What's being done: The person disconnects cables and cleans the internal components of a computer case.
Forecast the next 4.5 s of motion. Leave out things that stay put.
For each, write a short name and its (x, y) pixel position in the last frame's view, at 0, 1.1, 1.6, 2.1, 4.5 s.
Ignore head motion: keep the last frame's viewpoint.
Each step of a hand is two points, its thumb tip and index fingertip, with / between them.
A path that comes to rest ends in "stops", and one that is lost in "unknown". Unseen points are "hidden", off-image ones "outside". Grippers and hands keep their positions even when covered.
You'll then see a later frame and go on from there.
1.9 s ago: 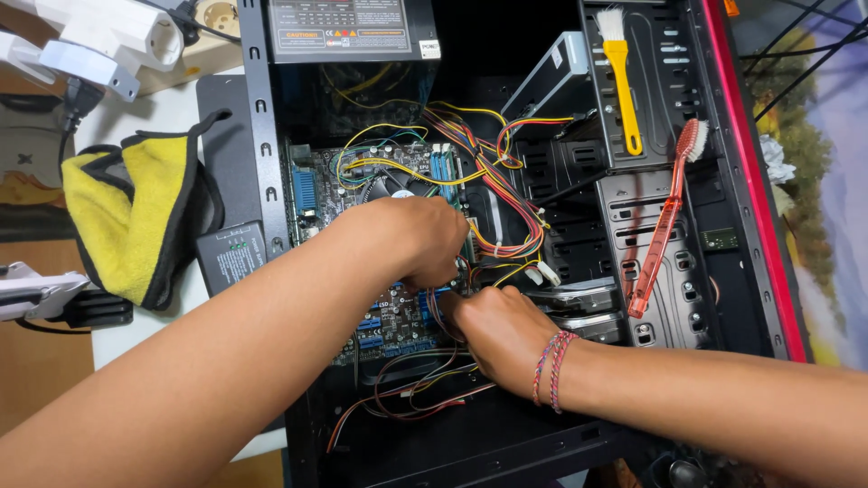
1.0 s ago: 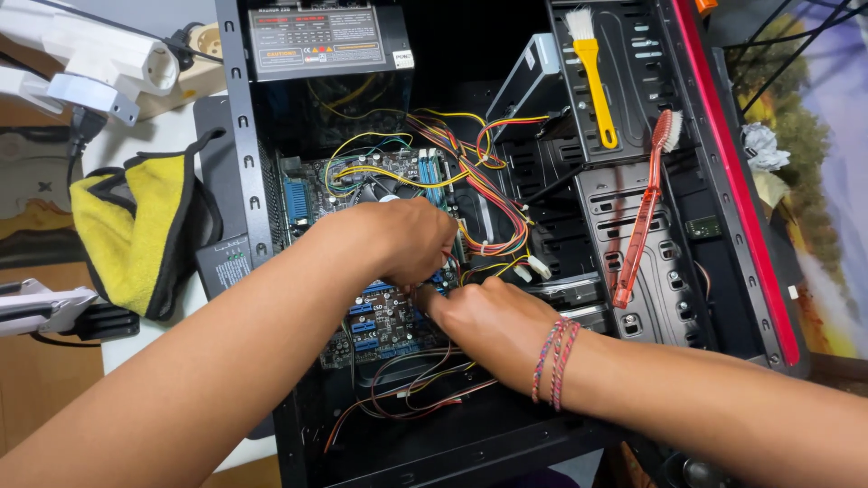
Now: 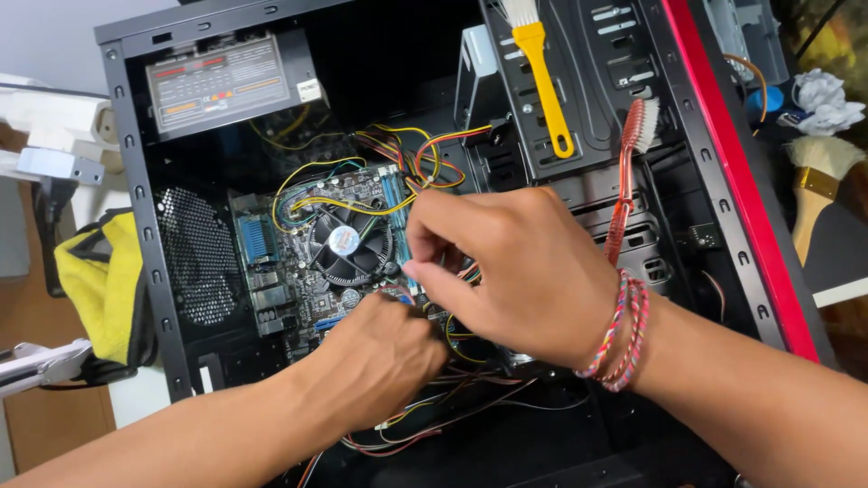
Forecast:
pink and grey looped cable: (393, 287) (383, 287) (373, 291) (374, 288) hidden
left hand: (417, 370)/(407, 371) (416, 364)/(399, 356) (403, 358)/(419, 338) (401, 359)/(405, 358) (423, 359)/(408, 326)

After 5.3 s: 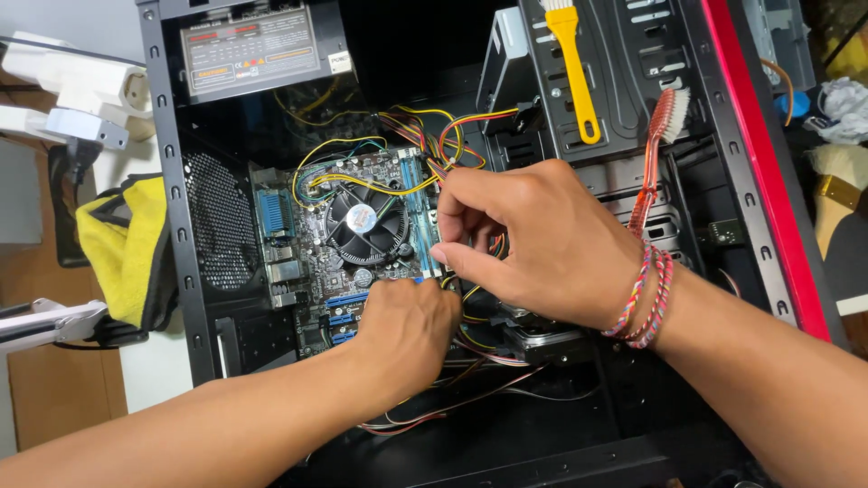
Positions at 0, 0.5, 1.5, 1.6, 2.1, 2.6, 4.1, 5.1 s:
pink and grey looped cable: hidden hidden (408, 348) (407, 345) (395, 312) (387, 286) (387, 301) (392, 308)
left hand: (433, 329)/(434, 326) (433, 325)/(433, 320) (415, 284)/(409, 258) (405, 296)/(406, 270) (408, 369)/(432, 322) (441, 361)/(444, 335) (464, 349)/(453, 352) (355, 255)/(348, 241)
right hand: (442, 257)/(461, 234) (445, 260)/(466, 237) (445, 254)/(455, 229) (439, 263)/(447, 237) (437, 293)/(433, 262) (445, 268)/(446, 240) (450, 282)/(448, 253) (455, 239)/(453, 218)

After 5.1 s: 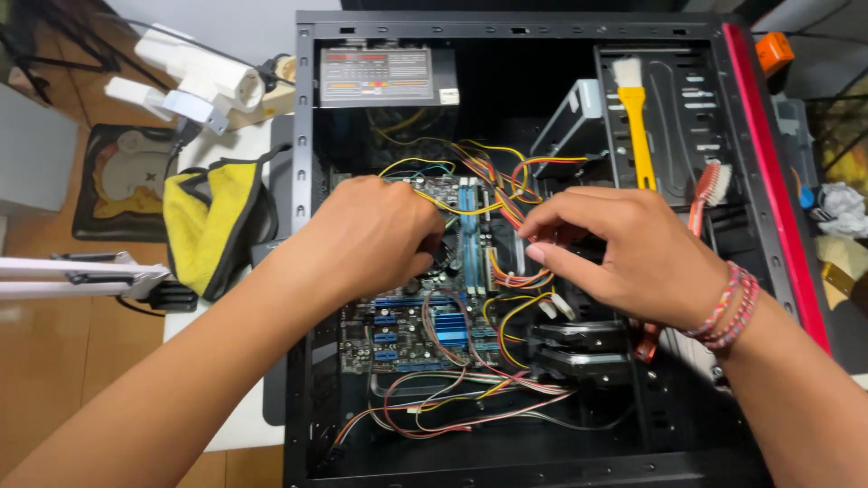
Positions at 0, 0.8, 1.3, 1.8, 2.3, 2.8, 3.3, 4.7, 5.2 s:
green, white and red ribbon cable: (454, 378) (454, 378) (454, 378) (436, 375) (426, 371) (412, 314) (427, 287) (421, 296) (426, 286)
left hand: (423, 257)/(418, 244) (423, 179)/(415, 175) (415, 150)/(408, 144) (418, 151)/(411, 147) (420, 152)/(411, 147) (425, 152)/(419, 146) (410, 206)/(429, 192) (459, 268)/(462, 201) (460, 239)/(461, 189)
right hand: (534, 252)/(533, 235) (516, 258)/(512, 235) (433, 319)/(421, 296) (392, 331)/(398, 322) (395, 332)/(372, 316) (448, 288)/(443, 259) (500, 224)/(507, 195) (492, 259)/(512, 232) (513, 390)/(519, 359)

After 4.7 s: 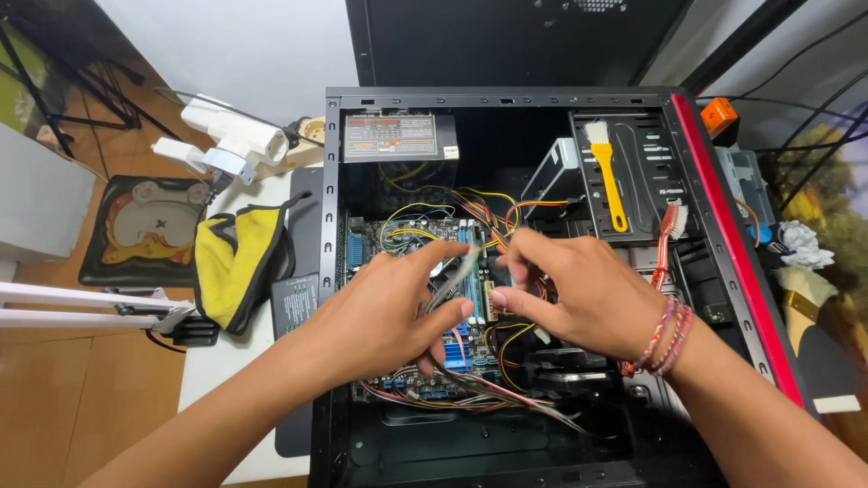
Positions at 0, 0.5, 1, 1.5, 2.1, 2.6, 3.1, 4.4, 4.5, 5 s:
green, white and red ribbon cable: (434, 332) (439, 321) (454, 332) (519, 307) (542, 251) (543, 252) (541, 253) (545, 275) (543, 274) (561, 240)
thin red, white and orange wire bundle: (441, 403) (441, 403) (441, 403) (441, 403) (465, 399) (446, 402) (451, 401) (458, 448) stops
left hand: (472, 307)/(471, 248) (472, 282)/(470, 238) (488, 305)/(477, 289) (462, 300)/(449, 324) (441, 445)/(452, 426) (420, 465)/(394, 439) (421, 464)/(416, 443) (480, 417)/(462, 408) (480, 418)/(461, 406) (481, 422)/(456, 412)
right hand: (499, 299)/(515, 274) (522, 417)/(525, 388) (531, 437)/(524, 413) (512, 321)/(511, 349) (534, 250)/(526, 286) (530, 252)/(520, 286) (527, 255)/(515, 283) (520, 274)/(516, 289) (519, 271)/(518, 289) (540, 239)/(530, 268)

